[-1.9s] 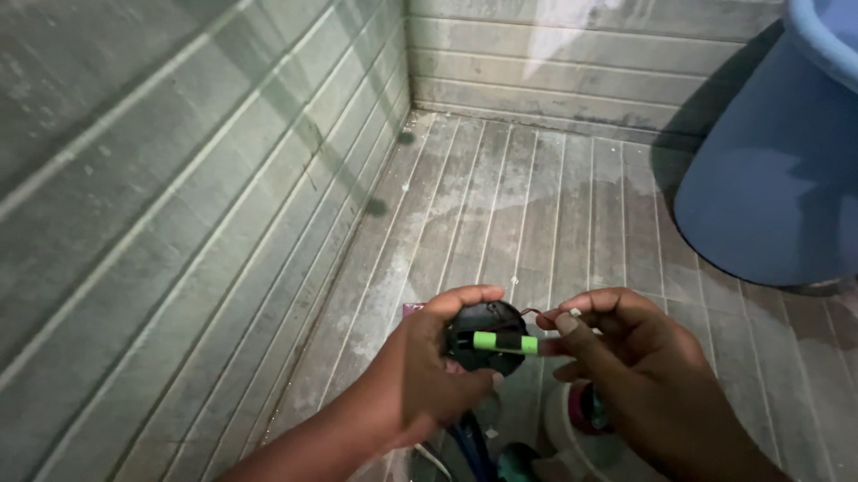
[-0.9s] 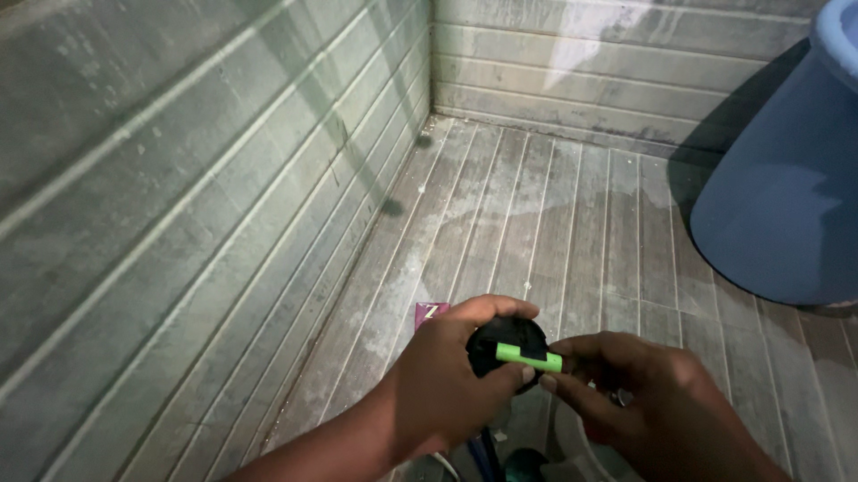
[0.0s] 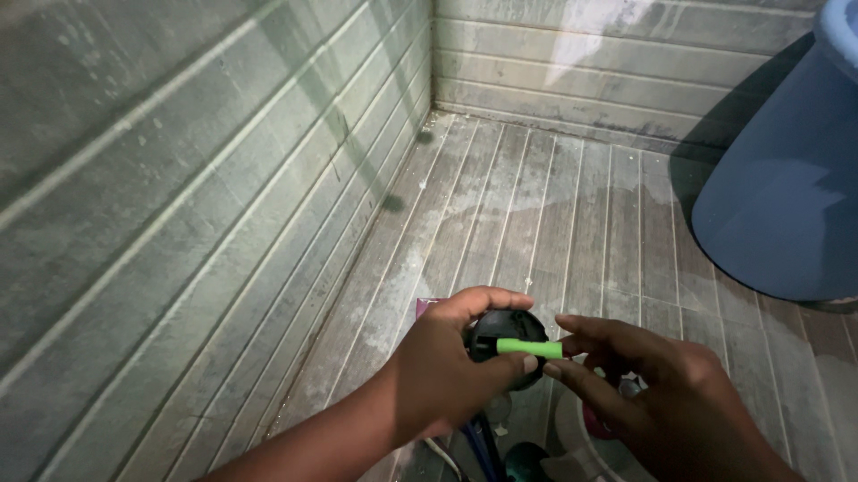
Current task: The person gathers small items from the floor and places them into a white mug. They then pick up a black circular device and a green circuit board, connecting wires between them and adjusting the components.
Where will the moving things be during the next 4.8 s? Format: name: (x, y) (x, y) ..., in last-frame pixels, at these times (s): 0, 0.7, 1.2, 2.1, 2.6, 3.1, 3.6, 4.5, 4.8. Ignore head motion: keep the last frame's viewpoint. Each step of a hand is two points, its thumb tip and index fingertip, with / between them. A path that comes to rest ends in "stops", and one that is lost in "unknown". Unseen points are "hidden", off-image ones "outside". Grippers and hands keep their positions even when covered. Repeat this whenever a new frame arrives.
black circular device with green battery: (508, 347) (528, 356) (514, 355) (520, 364) (544, 343) (537, 359) (537, 356) (548, 324) (546, 321)
left hand: (531, 367)/(534, 312) (517, 384)/(544, 307) (533, 357)/(533, 317) (534, 365)/(539, 331) (529, 337)/(522, 334) (520, 354)/(513, 343) (518, 356)/(509, 347) (525, 337)/(514, 312) (525, 335)/(519, 318)
right hand: (556, 378)/(556, 331) (558, 377)/(554, 351) (555, 387)/(553, 341) (547, 369)/(542, 360) (582, 342)/(574, 339) (564, 359)/(561, 353) (565, 360)/(566, 355) (580, 357)/(587, 326) (584, 365)/(594, 315)

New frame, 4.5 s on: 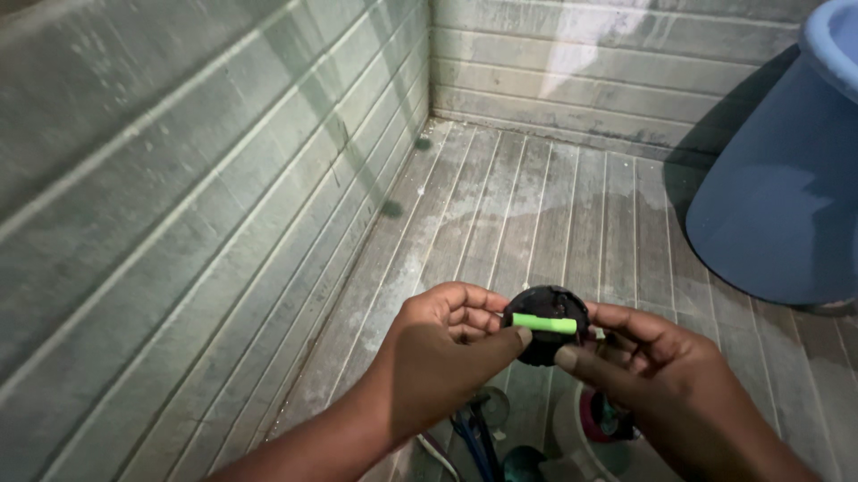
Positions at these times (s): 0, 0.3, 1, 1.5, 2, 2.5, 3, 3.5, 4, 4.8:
black circular device with green battery: (544, 325) (542, 323) (532, 338) (528, 331) (533, 334) (529, 337) (545, 343) (554, 315) (625, 280) (601, 266)
left hand: (521, 337)/(510, 313) (521, 335)/(515, 319) (516, 346)/(506, 335) (511, 337)/(503, 329) (518, 342)/(508, 340) (518, 351)/(507, 342) (504, 350)/(521, 322) (518, 349)/(494, 268) (472, 362)/(460, 307) (456, 394)/(479, 362)
right hand: (576, 357)/(583, 328) (580, 365)/(590, 317) (585, 348)/(591, 337) (581, 359)/(586, 341) (594, 340)/(601, 306) (572, 359)/(572, 337) (588, 362)/(595, 335) (596, 342)/(605, 321) (653, 298)/(663, 288) (633, 282)/(636, 277)

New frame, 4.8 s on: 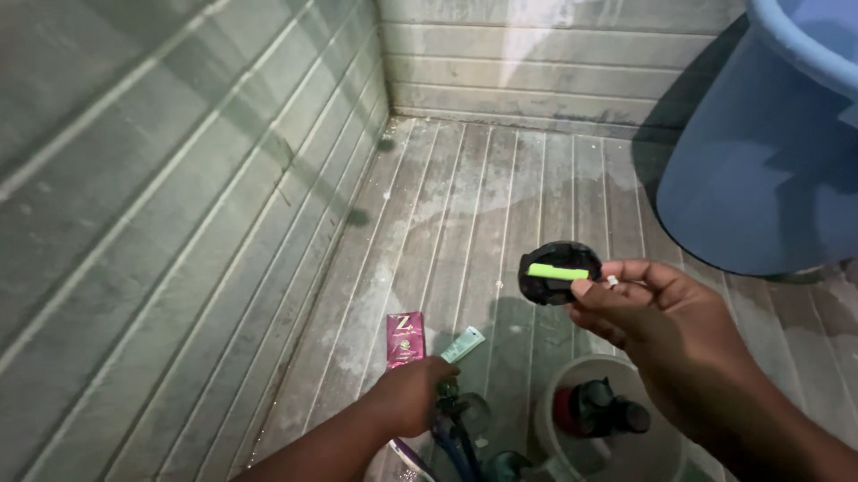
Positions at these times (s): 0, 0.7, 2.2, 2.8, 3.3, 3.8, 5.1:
black circular device with green battery: (559, 273) (575, 305) (534, 396) (534, 425) stops
green circuit board with wires: hidden hidden (436, 327) (472, 360) (470, 362) (478, 370) (478, 375)
left hand: (433, 410)/(454, 373) (432, 396)/(432, 389) (435, 333)/(428, 320) (473, 362)/(447, 339) (473, 367)/(469, 353) (489, 410)/(475, 349) (488, 385)/(476, 361)
right hand: (591, 289)/(595, 281) (609, 318)/(610, 309) (565, 362)/(565, 352) (549, 382)/(538, 364) (541, 383)/(531, 371) (545, 382)/(539, 361) (539, 379)/(536, 369)

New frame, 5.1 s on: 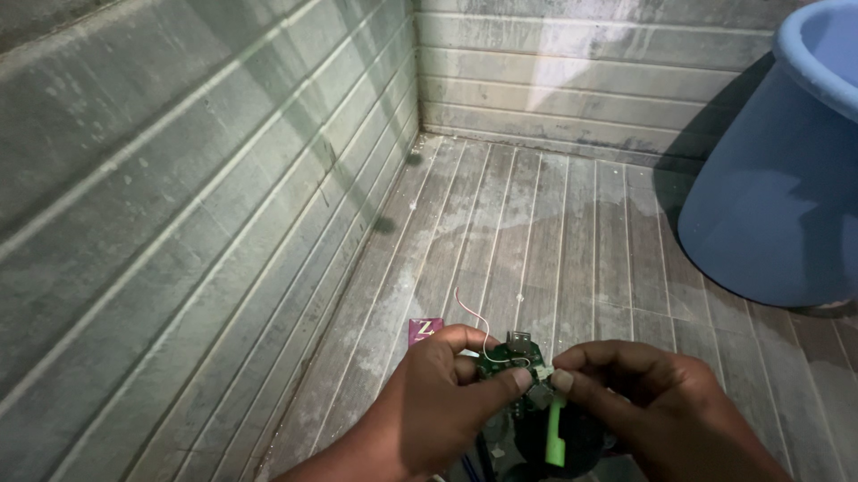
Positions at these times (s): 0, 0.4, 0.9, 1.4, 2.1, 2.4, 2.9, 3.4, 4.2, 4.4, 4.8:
black circular device with green battery: (556, 431) (559, 429) (568, 425) (566, 423) (569, 418) (559, 426) (554, 436) (550, 442) (544, 450) (536, 451) (535, 460)
green circuit board with wires: (512, 372) (513, 374) (515, 374) (517, 375) (511, 360) (516, 374) (522, 373) (527, 378) (531, 386) (528, 389) (512, 369)
left hand: (523, 380)/(509, 360) (524, 380)/(511, 365) (523, 379)/(508, 363) (524, 380)/(508, 355) (519, 377)/(501, 360) (507, 380)/(496, 374) (500, 390)/(506, 374) (523, 390)/(522, 386) (514, 393)/(531, 375) (512, 392)/(524, 378) (530, 387)/(531, 380)
right hand: (568, 383)/(564, 374) (568, 388)/(572, 377) (566, 392)/(562, 373) (571, 390)/(562, 373) (571, 387)/(565, 373) (564, 392)/(563, 380) (561, 388)/(565, 378) (561, 396)/(568, 389) (558, 398)/(565, 391) (555, 393)/(550, 392) (558, 400)/(559, 394)

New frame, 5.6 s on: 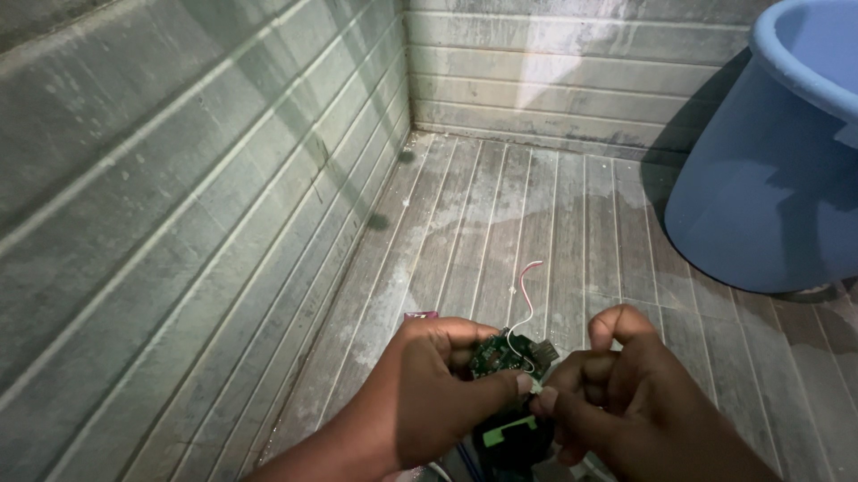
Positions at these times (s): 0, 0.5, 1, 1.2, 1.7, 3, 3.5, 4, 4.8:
black circular device with green battery: (512, 434) (510, 450) (522, 402) (516, 392) (549, 395) (571, 361) (575, 352) (574, 355) (583, 368)
green circuit board with wires: (509, 360) (515, 375) (492, 335) (485, 329) (480, 315) (530, 344) (548, 363) (548, 364) (528, 335)
left hand: (525, 384)/(527, 385) (530, 395)/(539, 387) (506, 355)/(509, 343) (502, 346)/(503, 335) (498, 329)/(489, 312) (552, 410)/(532, 333) (546, 414)/(536, 348) (561, 425)/(541, 333) (533, 376)/(530, 327)
right hand: (550, 394)/(583, 354) (558, 398)/(584, 354) (552, 391)/(580, 305) (530, 449)/(540, 327) (556, 406)/(541, 339) (568, 413)/(560, 318) (572, 413)/(579, 305) (566, 415)/(575, 310) (589, 430)/(577, 315)

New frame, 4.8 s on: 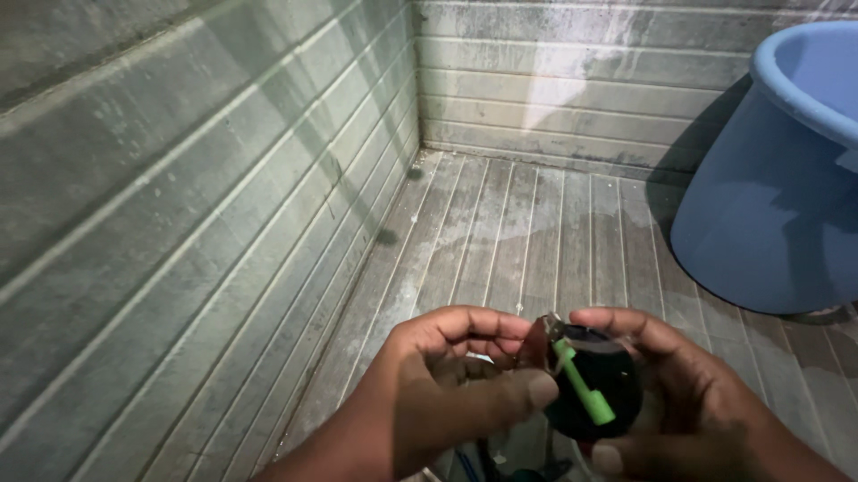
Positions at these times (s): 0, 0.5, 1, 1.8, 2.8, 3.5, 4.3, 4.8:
black circular device with green battery: (590, 383) (599, 378) (609, 385) (604, 384) (618, 365) (575, 399) (574, 388) (561, 394)
green circuit board with wires: (536, 348) (512, 343) (520, 347) (517, 348) (519, 356) (531, 355) (538, 346) (526, 377)
left hand: (541, 387)/(538, 341) (484, 321)/(522, 335) (488, 341)/(520, 326) (496, 322)/(516, 341) (515, 317)/(508, 350) (519, 328)/(523, 359) (534, 350)/(528, 347) (519, 313)/(531, 380)
right hand: (595, 444)/(584, 331) (630, 405)/(585, 328) (648, 395)/(598, 321) (670, 376)/(586, 345) (668, 316)/(585, 342) (608, 432)/(575, 339) (590, 450)/(613, 338) (582, 447)/(585, 344)

